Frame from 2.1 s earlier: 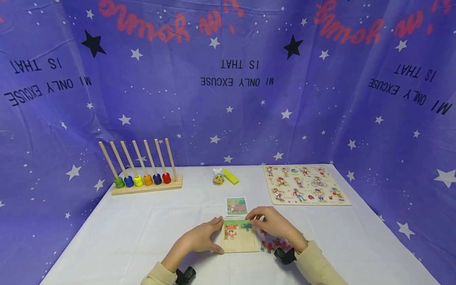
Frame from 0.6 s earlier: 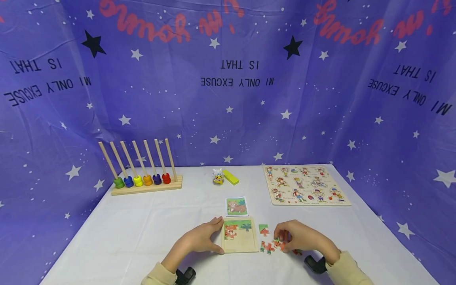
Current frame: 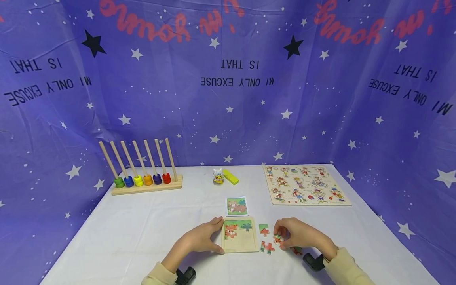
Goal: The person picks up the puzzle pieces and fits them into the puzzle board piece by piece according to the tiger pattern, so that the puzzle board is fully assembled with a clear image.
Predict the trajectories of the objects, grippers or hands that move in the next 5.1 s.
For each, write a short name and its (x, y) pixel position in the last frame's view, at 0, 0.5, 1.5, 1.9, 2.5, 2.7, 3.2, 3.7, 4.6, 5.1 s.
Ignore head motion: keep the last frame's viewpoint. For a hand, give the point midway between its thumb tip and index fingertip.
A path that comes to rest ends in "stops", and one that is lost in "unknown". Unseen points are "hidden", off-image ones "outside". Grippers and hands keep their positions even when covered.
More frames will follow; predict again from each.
orange tiger body puzzle piece: (279, 239) (278, 237) (276, 239) (275, 237) (275, 235) (269, 234) (254, 234) (244, 235) (238, 235) (238, 234)
right hand: (277, 243) (277, 242) (276, 243) (275, 241) (271, 232) (265, 230) (251, 229) (241, 230) (236, 230) (236, 232)

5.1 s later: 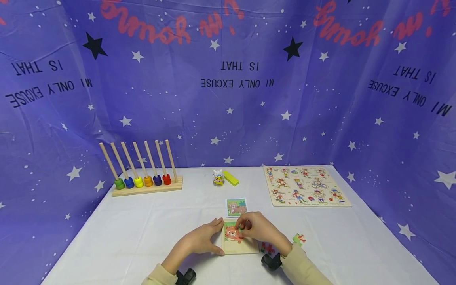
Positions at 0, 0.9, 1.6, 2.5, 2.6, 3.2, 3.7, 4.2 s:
orange and teal puzzle piece: (268, 249) (268, 249) (268, 249) (267, 248) (268, 247) (266, 240) (261, 238) (253, 237)
right hand: (237, 234) (238, 233) (259, 241) (262, 249) (263, 247) (264, 240) (260, 233) (255, 233)

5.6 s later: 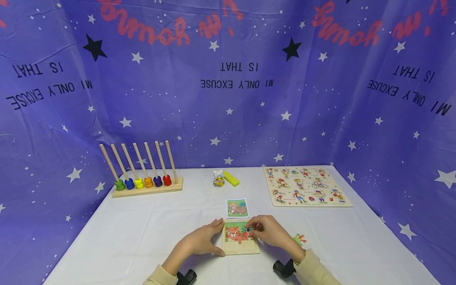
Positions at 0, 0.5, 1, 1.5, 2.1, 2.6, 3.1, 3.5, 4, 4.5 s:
right hand: (247, 233) (246, 236) (245, 237) (246, 237) (245, 238) (245, 237) (247, 237) (253, 235) (268, 236) (284, 237)

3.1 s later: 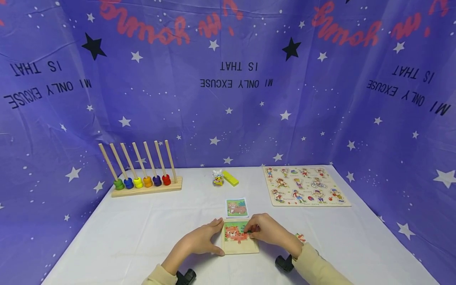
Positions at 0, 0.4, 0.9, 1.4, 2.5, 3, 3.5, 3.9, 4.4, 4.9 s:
green corner puzzle piece with tiger paw: (301, 237) hidden hidden hidden (297, 237) (292, 233) (270, 232) (254, 238) (238, 243) (230, 245)
right hand: (246, 237) (252, 235) (267, 236) (284, 237) (296, 241) (290, 232) (270, 232) (251, 234) (236, 238) (228, 240)

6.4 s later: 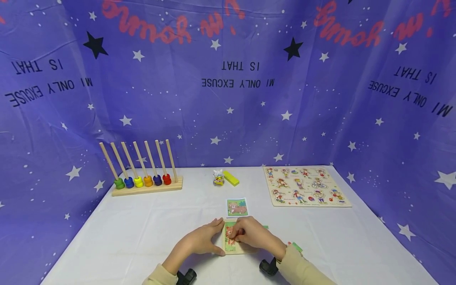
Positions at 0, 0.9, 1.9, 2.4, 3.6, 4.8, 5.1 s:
green and orange edge puzzle piece: (296, 247) (296, 247) (296, 247) hidden (294, 247) (293, 245) (276, 241)
right hand: (232, 240) (231, 240) (231, 241) (239, 241) (288, 246) (286, 240) (275, 239)

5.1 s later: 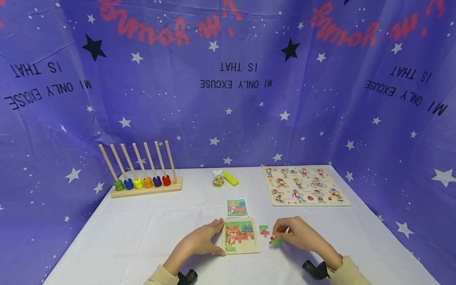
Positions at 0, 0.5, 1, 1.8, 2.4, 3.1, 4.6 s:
green and orange edge puzzle piece: (276, 241) (250, 241) (239, 245) stops
right hand: (274, 238) (249, 237) (238, 243) (238, 245) (239, 245) (247, 242) (263, 235)

